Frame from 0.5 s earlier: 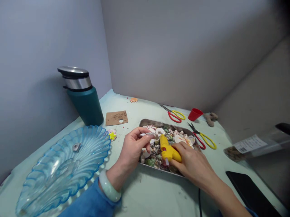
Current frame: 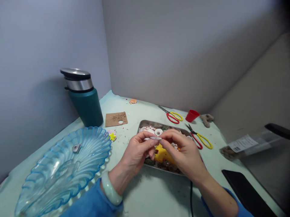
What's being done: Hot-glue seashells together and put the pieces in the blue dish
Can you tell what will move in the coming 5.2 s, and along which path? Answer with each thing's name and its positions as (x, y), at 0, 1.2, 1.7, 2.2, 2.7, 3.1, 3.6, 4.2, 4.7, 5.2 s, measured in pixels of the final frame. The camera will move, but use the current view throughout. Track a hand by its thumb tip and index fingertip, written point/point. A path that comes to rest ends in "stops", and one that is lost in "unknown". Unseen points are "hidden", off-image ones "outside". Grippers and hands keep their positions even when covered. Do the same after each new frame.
small white seashell: (150, 139) (146, 137) (149, 137) (153, 134) (157, 136) (158, 136) stops
left hand: (159, 139)/(155, 139) (149, 133)/(154, 132) (151, 137)/(155, 132) (153, 132)/(156, 132) (156, 135)/(157, 132) (156, 136)/(159, 133) (158, 137)/(160, 134) (159, 137)/(159, 135) stops
right hand: (162, 139)/(159, 142) (163, 136)/(164, 140) (160, 140)/(161, 144) (160, 140)/(161, 145) (159, 138)/(160, 143) (160, 138)/(161, 142) (160, 137)/(161, 142) (160, 136)/(159, 144) (160, 137)/(160, 143) (161, 137)/(165, 146)

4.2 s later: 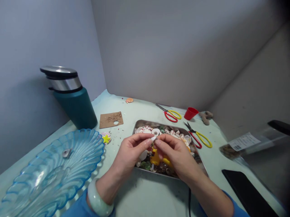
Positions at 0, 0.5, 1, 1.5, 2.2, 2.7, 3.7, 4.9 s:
left hand: (153, 140)/(154, 137) (152, 139)/(153, 138) (153, 141)/(154, 138) (154, 142)/(154, 140) (155, 142)/(154, 140) (154, 142)/(154, 140) (154, 141)/(154, 140) (158, 145)/(156, 142)
right hand: (155, 139)/(154, 147) (154, 139)/(155, 146) (155, 140)/(160, 149) (157, 139)/(161, 148) (157, 140)/(161, 150) (156, 142)/(158, 149) (156, 143)/(158, 152) (156, 143)/(161, 152)

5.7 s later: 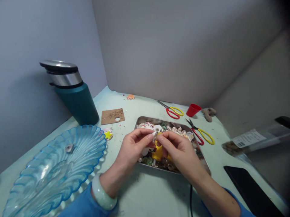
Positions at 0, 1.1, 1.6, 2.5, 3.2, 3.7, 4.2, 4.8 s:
left hand: (156, 136)/(154, 134) (157, 139)/(159, 134) (156, 140)/(159, 137) (156, 139)/(159, 136) (156, 139)/(159, 136) (156, 138)/(156, 132) (159, 140)/(156, 131) (160, 141)/(159, 134)
right hand: (158, 136)/(160, 145) (160, 138)/(159, 137) (161, 139)/(158, 140) (161, 139)/(158, 140) (161, 140)/(157, 140) (161, 138)/(160, 138) stops

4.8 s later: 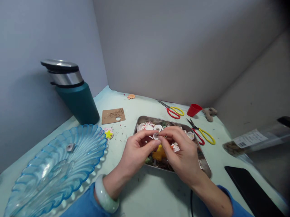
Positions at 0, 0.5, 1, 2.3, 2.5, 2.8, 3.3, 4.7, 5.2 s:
left hand: (161, 141)/(160, 134) (161, 141)/(161, 134) (160, 142)/(162, 136) (156, 137)/(156, 133) (156, 137)/(157, 136) (155, 139)/(157, 138) (156, 137)/(155, 136) (160, 139)/(157, 135) (160, 141)/(157, 134)

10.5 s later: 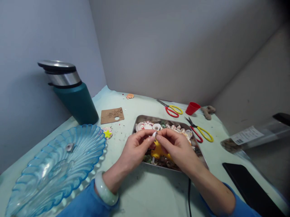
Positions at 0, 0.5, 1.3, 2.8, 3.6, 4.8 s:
left hand: (158, 137)/(159, 134) (158, 138)/(160, 134) (159, 139)/(161, 134) (160, 140)/(160, 136) (161, 142)/(161, 139) (160, 141)/(162, 140)
right hand: (156, 136)/(158, 141) (157, 137)/(158, 143) (159, 138)/(160, 145) (161, 137)/(164, 146) (161, 138)/(164, 147) (161, 139)/(165, 149)

